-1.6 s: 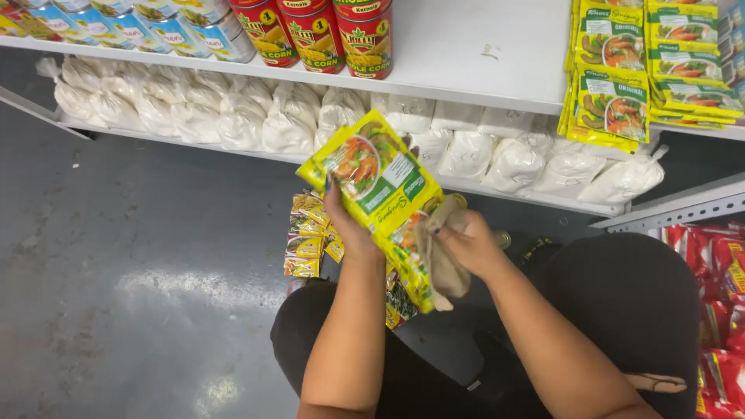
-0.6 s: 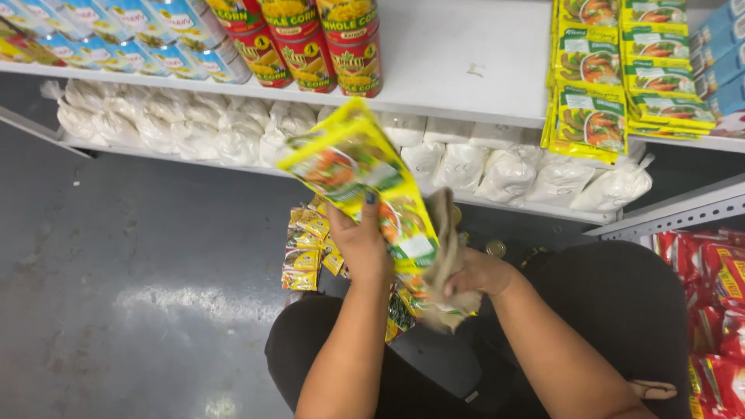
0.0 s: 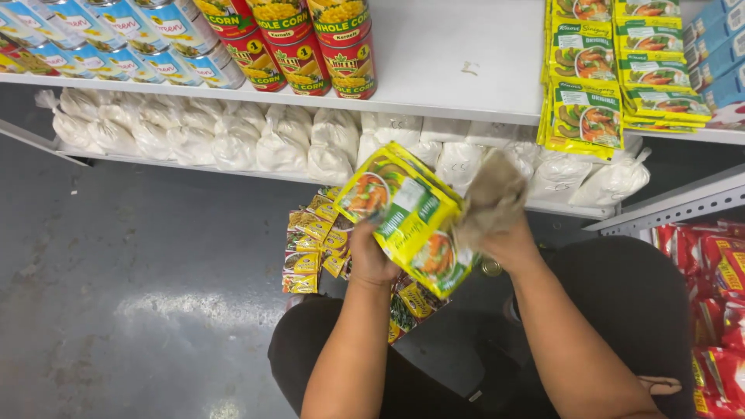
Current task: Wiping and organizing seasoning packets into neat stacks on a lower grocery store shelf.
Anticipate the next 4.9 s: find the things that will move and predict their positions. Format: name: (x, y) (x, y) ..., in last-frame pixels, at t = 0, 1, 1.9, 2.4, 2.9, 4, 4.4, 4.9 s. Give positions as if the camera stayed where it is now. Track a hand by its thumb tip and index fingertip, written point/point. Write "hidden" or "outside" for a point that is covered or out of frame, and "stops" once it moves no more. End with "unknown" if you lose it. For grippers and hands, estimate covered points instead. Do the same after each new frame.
beige cleaning cloth: (491, 200) (568, 245) (677, 258) (606, 181) (625, 165) (634, 167) (618, 217) (440, 215)
Knorr Sinigang packet strips: (405, 219) (493, 187) (611, 49) (587, 50) (577, 59) (603, 111) stops
left hand: (379, 215)/(394, 186) (437, 219)/(471, 213) outside (567, 22)/(559, 4) (571, 18)/(546, 4) (457, 112)/(447, 84) (317, 190)/(306, 176) (368, 183)/(363, 174)
right hand: (475, 231)/(498, 184) (563, 220)/(570, 169) (684, 233)/(609, 171) (673, 131)/(624, 116) (679, 132)/(686, 124) (689, 128)/(662, 114) (602, 178)/(587, 181) (445, 211)/(449, 200)

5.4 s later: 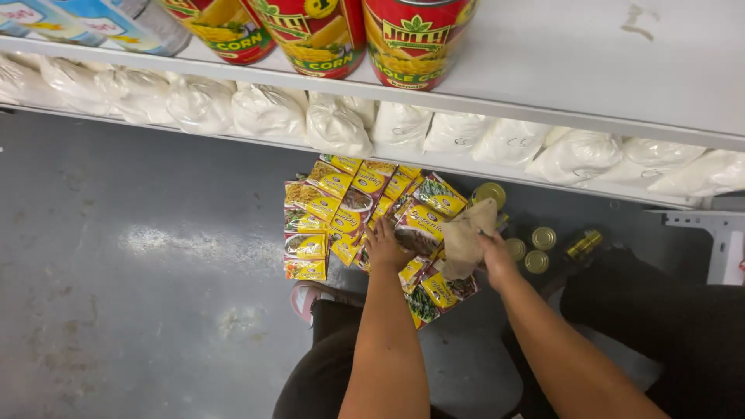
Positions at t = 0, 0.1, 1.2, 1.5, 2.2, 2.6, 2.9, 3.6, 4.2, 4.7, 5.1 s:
beige cleaning cloth: (467, 236) (463, 239) (497, 249) (504, 259) (602, 249) (615, 249) (679, 251) (636, 329) (619, 367) outside (491, 383)
large Oysterrific sauce packets: (419, 234) (417, 235) (392, 205) (369, 222) (529, 302) (560, 363) (591, 378) (562, 384) (544, 313) (513, 324) (417, 298)
left hand: (414, 254)/(381, 216) (415, 255)/(382, 219) (402, 234)/(405, 230) (370, 229)/(366, 224) (514, 337)/(525, 326) outside/(546, 336) outside/(597, 371) (560, 382)/(571, 305) (521, 378)/(513, 259) (522, 380)/(527, 230) (352, 274)/(443, 212)
right hand: (479, 232)/(476, 229) (473, 233)/(469, 232) (505, 247)/(502, 243) (518, 260)/(511, 250) (632, 248)/(609, 207) (665, 266)/(617, 238) (664, 269)/(711, 224) (581, 368)/(663, 286) (601, 385)/(602, 315) outside/(550, 389) (515, 387)/(489, 338)

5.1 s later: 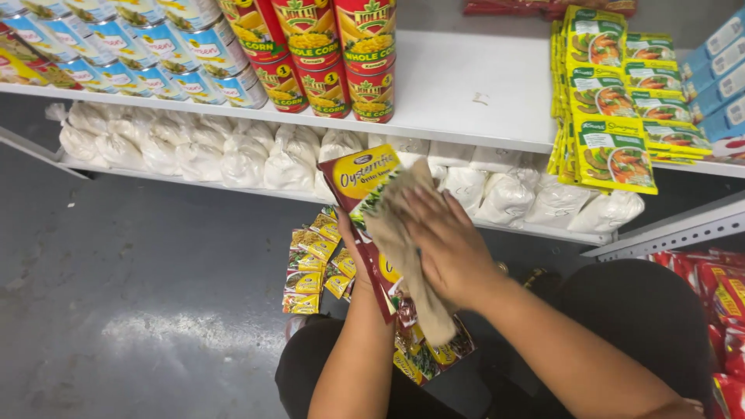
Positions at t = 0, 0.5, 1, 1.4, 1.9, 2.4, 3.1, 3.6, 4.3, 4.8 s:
beige cleaning cloth: (407, 244) (420, 294) (525, 190) (519, 195) (486, 230) (477, 245) (472, 268) (475, 266) (476, 267) (465, 214)
large Oysterrific sauce packets: (375, 227) (342, 220) (514, 80) (521, 83) (526, 81) (536, 100) stops
Oysterrific sauce sachet strip: (417, 259) (417, 259) (417, 259) (417, 259) (417, 259) (417, 259) (417, 259) (417, 259) (427, 262) (417, 221)
left hand: (338, 207)/(387, 178) (337, 223)/(360, 194) (488, 83)/(483, 62) (510, 58)/(506, 52) (514, 85)/(492, 54) (349, 245)/(341, 245) (415, 278)/(399, 268) (427, 264)/(406, 259) (442, 275)/(432, 273) (430, 228)/(426, 209)
right hand: (422, 251)/(402, 212) (427, 323)/(436, 255) (520, 191)/(521, 171) (525, 212)/(516, 187) (517, 251)/(502, 231) (478, 248)/(479, 223) (475, 274)/(470, 260) (476, 273)/(471, 258) (476, 272)/(474, 250) (478, 225)/(480, 186)

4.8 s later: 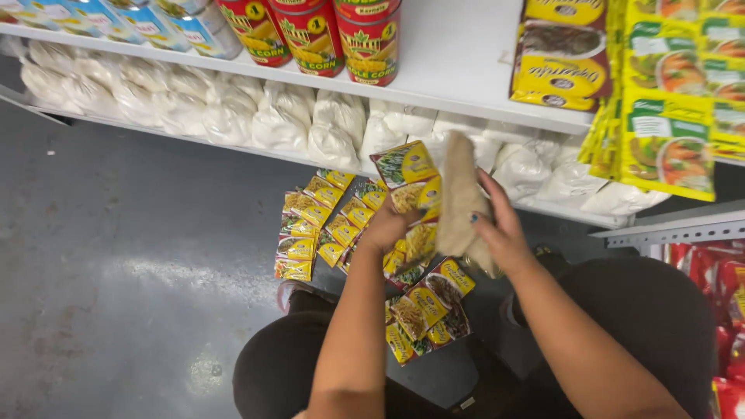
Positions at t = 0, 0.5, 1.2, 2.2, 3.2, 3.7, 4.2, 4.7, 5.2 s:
beige cleaning cloth: (462, 204) (480, 202) (464, 230) (419, 224) (430, 331) (502, 301) (485, 249) (515, 188) (508, 193)
Oysterrific sauce sachet strip: (410, 204) (434, 269) (412, 192) (398, 226) (350, 242) (346, 237) (495, 69) (579, 38) (579, 30)
left hand: (423, 212)/(422, 190) (424, 255)/(444, 236) (391, 240)/(421, 215) (390, 241)/(432, 191) (283, 254)/(337, 181) (286, 264)/(341, 176) outside (557, 14)/outside (538, 27)/(515, 9)
right hand: (476, 218)/(484, 172) (455, 276)/(436, 239) (425, 294)/(418, 254) (404, 259)/(419, 179) (440, 275)/(407, 267) (481, 255)/(481, 256) (496, 198)/(496, 179) (546, 129)/(528, 123) (550, 114)/(511, 127)

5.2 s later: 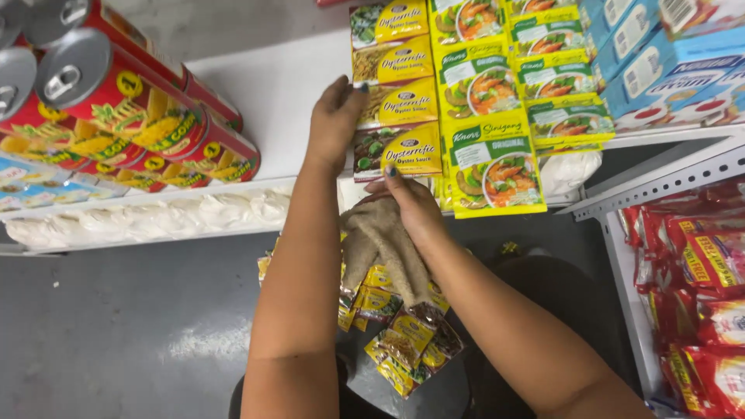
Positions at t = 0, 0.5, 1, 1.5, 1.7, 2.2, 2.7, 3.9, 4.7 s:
beige cleaning cloth: (382, 250) (382, 283) (428, 316) (436, 304) (427, 270) (312, 270) (308, 281) (374, 309) (264, 270)
Oysterrific sauce sachet strip: (395, 88) (426, 140) stops
Oysterrific sauce sachet strip: hidden (372, 289) (372, 289) (391, 270) (376, 267) (342, 314) (354, 337) (289, 292) (323, 323)
left hand: (361, 95)/(345, 78) (270, 283)/(269, 279) (369, 300)/(343, 287) (390, 290)/(389, 286) (377, 274)/(378, 271) (338, 323)/(342, 268) (350, 354)/(331, 281) (284, 346)/(255, 285) (271, 327)/(311, 272)
right hand: (392, 172)/(369, 187) (385, 271)/(372, 246) (418, 300)/(410, 293) (427, 292)/(413, 281) (426, 256)/(418, 241) (342, 310)/(317, 271) (331, 332)/(294, 313) (368, 302)/(359, 240) (276, 316)/(247, 276)

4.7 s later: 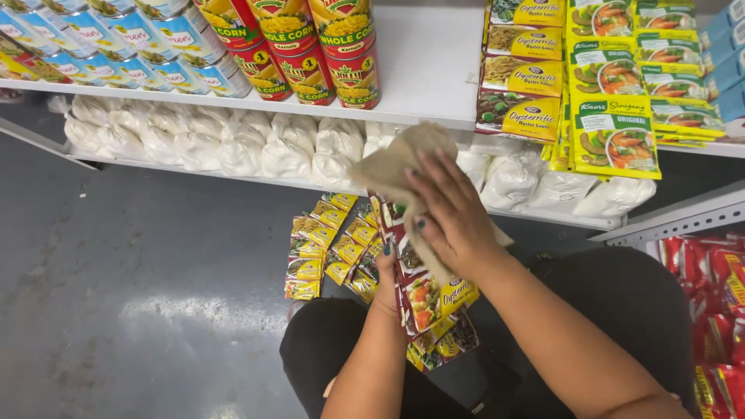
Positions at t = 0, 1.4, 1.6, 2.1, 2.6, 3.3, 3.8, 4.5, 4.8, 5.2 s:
beige cleaning cloth: (417, 180) (543, 179) (534, 178) (486, 235) (438, 226) (449, 234) (481, 231) (506, 232) (509, 181) (424, 153)
Oysterrific sauce sachet strip: (421, 262) (543, 63) (561, 49) (550, 59) stops
Oysterrific sauce sachet strip: (354, 241) (354, 241) (354, 241) (354, 241) (354, 241) (369, 226) (412, 236) (471, 205) (443, 194) (470, 260)
left hand: (386, 247)/(421, 211) (515, 34)/(505, 20) (558, 39)/(526, 10) (377, 149)/(364, 137) (373, 246)/(361, 241) (383, 227)/(381, 226) (403, 216)/(404, 213) (427, 204)/(449, 195) (411, 191)/(435, 179) (417, 194)/(434, 175)
right hand: (411, 229)/(402, 181) (582, 115)/(539, 117) (585, 108)/(528, 120) (487, 208)/(473, 192) (434, 229)/(415, 214) (433, 240)/(416, 220) (486, 208)/(475, 204) (486, 227)/(488, 179) (518, 220)/(522, 171) (426, 205)/(413, 162)

